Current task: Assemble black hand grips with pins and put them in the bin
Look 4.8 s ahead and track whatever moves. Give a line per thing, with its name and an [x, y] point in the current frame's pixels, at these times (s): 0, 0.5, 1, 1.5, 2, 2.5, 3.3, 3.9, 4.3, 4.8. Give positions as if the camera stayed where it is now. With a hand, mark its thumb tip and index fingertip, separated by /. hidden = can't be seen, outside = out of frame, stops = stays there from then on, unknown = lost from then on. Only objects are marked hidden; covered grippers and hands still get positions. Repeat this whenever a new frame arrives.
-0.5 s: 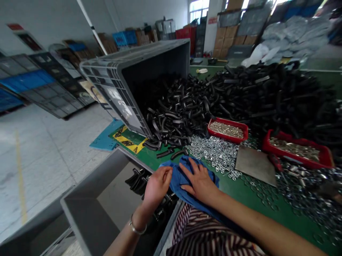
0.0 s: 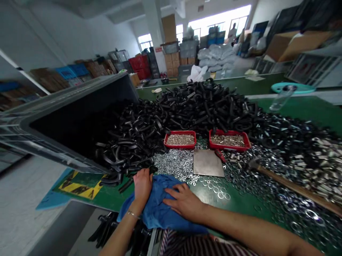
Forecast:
blue cloth: [158, 204] [160, 195] stops
small metal spring sleeve: hidden hidden hidden hidden hidden [227, 150] [213, 155] [217, 156] [219, 149] [217, 152]
black grip handle with side peg: [148, 175] [148, 175] [148, 175] [148, 175] [148, 175] [148, 175] [148, 175] [148, 175] [148, 175] [152, 165]
left hand: [149, 174]/[148, 171] [164, 167]/[167, 161] [176, 155]/[177, 153] [210, 153]/[208, 153] [209, 154]/[208, 154] [210, 155]/[209, 154] [210, 154]/[210, 154] [213, 156]/[213, 156] [176, 159]/[178, 157] [157, 165]/[157, 155]
right hand: [171, 208]/[164, 201] [215, 181]/[207, 178] [232, 160]/[228, 156] [242, 154]/[237, 151] [227, 158]/[222, 156] [229, 149]/[229, 149] [216, 155]/[218, 154] [218, 157]/[216, 157] [218, 151]/[216, 147] [217, 152]/[216, 151]

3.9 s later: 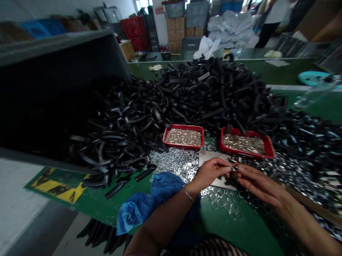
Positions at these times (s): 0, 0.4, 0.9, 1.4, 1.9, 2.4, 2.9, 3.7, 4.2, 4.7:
small metal spring sleeve: [234, 169] [242, 163] [236, 164] [239, 178] [221, 170] [204, 162] [211, 164] [215, 161] [225, 162] [206, 157]
black grip handle with side peg: [145, 173] [145, 173] [150, 168] [216, 179] [218, 188] [210, 177] [219, 181] [224, 183] [232, 185] [215, 179]
left hand: [230, 170]/[229, 167] [180, 170]/[183, 165] [154, 172]/[154, 158] [222, 181]/[217, 169] [223, 174]/[217, 175] [215, 164]/[213, 169] [219, 166]/[219, 168] [226, 164]/[223, 166] [236, 166]/[232, 169] [217, 159]/[214, 162]
right hand: [235, 169]/[231, 167] [242, 167]/[237, 159] [237, 165]/[234, 161] [239, 181]/[235, 174] [227, 187]/[225, 181] [226, 181]/[225, 181] [227, 179]/[223, 176] [313, 151]/[303, 148] [291, 155]/[287, 153] [294, 156]/[295, 156]

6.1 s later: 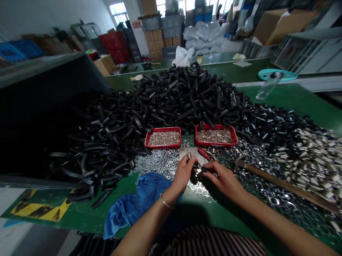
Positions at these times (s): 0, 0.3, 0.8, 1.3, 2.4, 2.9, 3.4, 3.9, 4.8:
small metal spring sleeve: [189, 154] [194, 148] [191, 149] [195, 153] [193, 153] [199, 156] [202, 163] stops
black grip handle with side peg: [195, 173] [200, 165] [198, 163] [197, 170] [200, 167] [201, 177] [195, 167] stops
small black plastic sleeve: [204, 169] [207, 160] [200, 157] [200, 161] [199, 161] hidden hidden hidden hidden
wooden-handled hammer: [278, 182] [278, 182] [278, 182] [278, 182] [278, 182] [278, 182] [249, 170] [248, 170] [246, 170]
left hand: [196, 156]/[198, 161] [199, 151]/[201, 154] [194, 150]/[195, 152] [197, 153]/[197, 158] [196, 154]/[196, 158] [201, 159]/[200, 162] [209, 142]/[208, 143] [207, 136]/[207, 136] [200, 141]/[201, 141]
right hand: [205, 172]/[204, 168] [206, 164]/[207, 163] [201, 162]/[201, 159] [202, 155]/[200, 175] [197, 164]/[198, 169] [202, 165]/[198, 178] [247, 171]/[239, 169] unknown

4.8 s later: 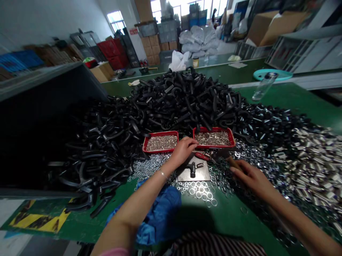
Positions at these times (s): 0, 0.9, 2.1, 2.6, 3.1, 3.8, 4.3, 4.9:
small metal spring sleeve: [200, 166] hidden [206, 161] [209, 159] hidden hidden hidden hidden
black grip handle with side peg: [192, 170] [193, 172] [202, 181] [207, 177] [202, 163] [206, 184] [205, 197] [212, 208]
wooden-handled hammer: [243, 173] [229, 175] [241, 189] stops
black grip handle with hooked end: hidden hidden [177, 117] [168, 129] [190, 173] [191, 176] [196, 180] [204, 191]
left hand: [197, 145]/[198, 145] [197, 167]/[196, 163] [177, 122]/[181, 116] [175, 130]/[172, 125] [195, 169]/[197, 165] [197, 164]/[200, 169] [202, 186]/[196, 172] [213, 207]/[205, 181]
right hand: [230, 169]/[229, 168] [220, 172]/[218, 172] [204, 163]/[202, 167] [211, 154]/[205, 160] [207, 140]/[200, 147] [201, 162]/[203, 167] [199, 174]/[198, 179] [205, 188]/[203, 187]

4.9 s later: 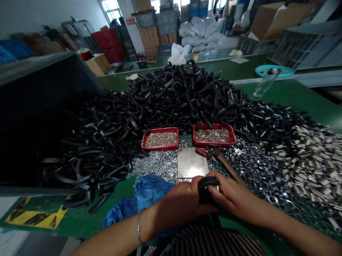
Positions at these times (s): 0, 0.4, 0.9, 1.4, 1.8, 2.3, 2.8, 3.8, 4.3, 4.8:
black grip handle with side peg: [213, 206] [195, 176] [195, 173] [195, 173] [195, 173] [195, 173] [195, 173] [200, 171] [199, 171] [188, 171]
wooden-handled hammer: [232, 173] [232, 173] [232, 173] [232, 173] [232, 173] [232, 173] [232, 173] [235, 166] [223, 170] [246, 150]
black grip handle with hooked end: [205, 189] [185, 167] [186, 164] [186, 164] [186, 164] [189, 157] [193, 156] [196, 158] [192, 160] [199, 168]
left hand: [215, 205]/[206, 179] [199, 166]/[190, 159] [203, 132]/[202, 133] [204, 135]/[203, 137] [196, 137]/[197, 136] [188, 158]/[189, 159] [193, 158]/[194, 159] [195, 171]/[198, 163] [195, 171]/[190, 152] [187, 164]/[186, 153]
right hand: [207, 186]/[204, 185] [208, 140]/[207, 139] [210, 135]/[210, 136] [216, 130]/[216, 130] [205, 150]/[206, 153] [201, 149]/[204, 150] [200, 149]/[201, 148] [224, 163]/[224, 159] [211, 168]/[209, 164] [235, 150]/[235, 144]

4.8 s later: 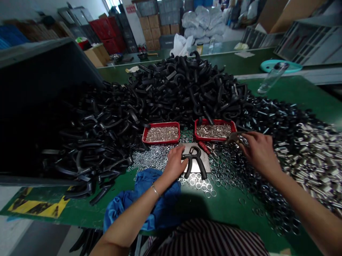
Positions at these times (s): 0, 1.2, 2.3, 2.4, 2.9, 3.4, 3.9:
wooden-handled hammer: [250, 145] [253, 166] [253, 166] [253, 166] [253, 166] [253, 166] hidden
red-handled screwdriver: [204, 147] [206, 141] [208, 143] [208, 143] [217, 130] [209, 164] [209, 164]
left hand: [188, 158]/[188, 148] [193, 167]/[189, 154] [192, 167]/[189, 154] [192, 167]/[189, 154] [193, 166]/[190, 154] [159, 135]/[160, 135] [173, 141]/[173, 143]
right hand: [238, 145]/[237, 139] [198, 142]/[198, 144] [201, 145]/[201, 147] [198, 147]/[199, 148] [210, 135]/[206, 142] [195, 142]/[195, 142] [168, 134]/[170, 134]

